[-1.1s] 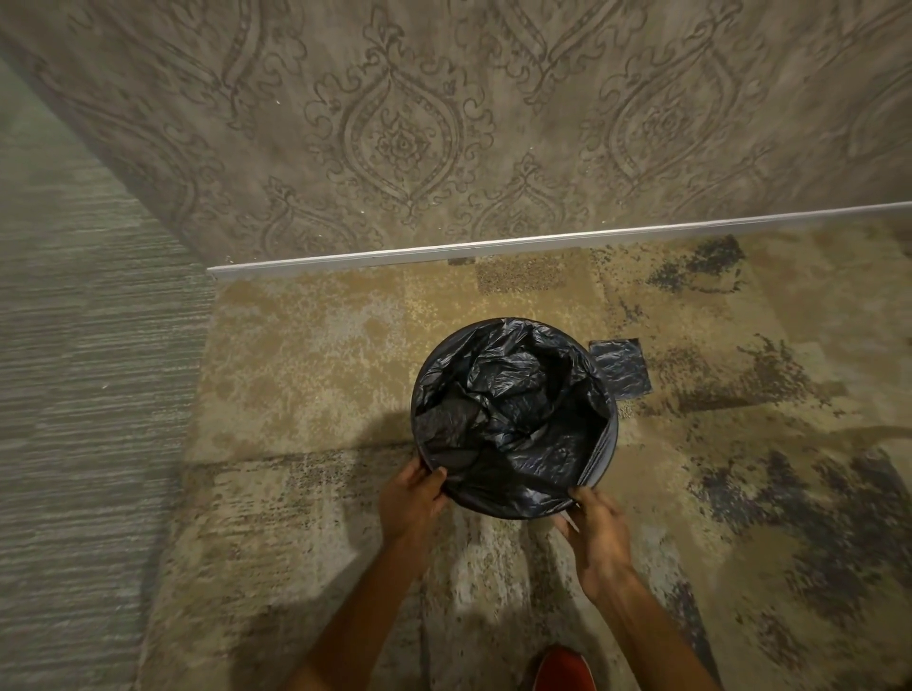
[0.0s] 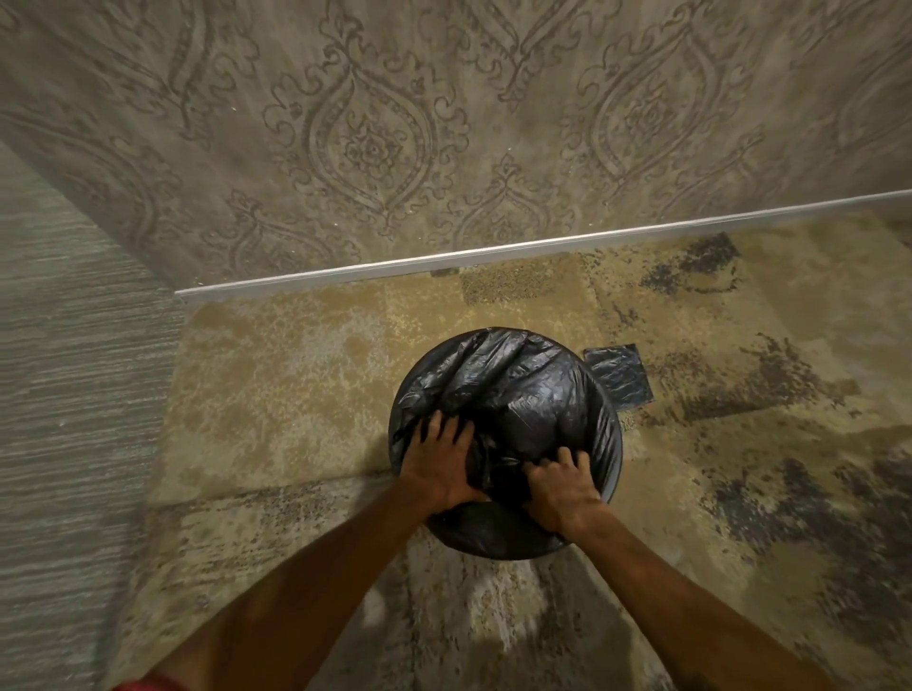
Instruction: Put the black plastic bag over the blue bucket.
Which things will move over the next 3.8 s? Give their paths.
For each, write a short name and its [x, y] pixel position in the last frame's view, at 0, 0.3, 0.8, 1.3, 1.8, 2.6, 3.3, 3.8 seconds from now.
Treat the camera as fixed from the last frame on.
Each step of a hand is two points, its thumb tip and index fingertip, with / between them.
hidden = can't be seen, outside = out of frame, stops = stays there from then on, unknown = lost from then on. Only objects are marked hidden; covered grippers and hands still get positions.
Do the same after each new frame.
black plastic bag liner: [507, 432] [505, 425] [503, 438] [505, 433] [502, 434] [326, 330] [283, 279] [287, 265]
round bucket: [506, 446] [506, 446] [506, 446] [506, 446] [501, 440] [345, 342] [299, 291] [301, 280]
left hand: [487, 496]/[467, 416] [501, 480]/[495, 453] [481, 496]/[464, 472] [450, 420]/[442, 394] [403, 452]/[407, 443] [201, 374]/[214, 368] [192, 317]/[202, 309] [208, 298]/[214, 294]
right hand: [528, 494]/[532, 474] [500, 427]/[480, 422] [489, 420]/[511, 397] [581, 458]/[613, 437] [588, 496]/[586, 473] [432, 369]/[432, 349] [360, 297]/[367, 284] [355, 276]/[364, 265]

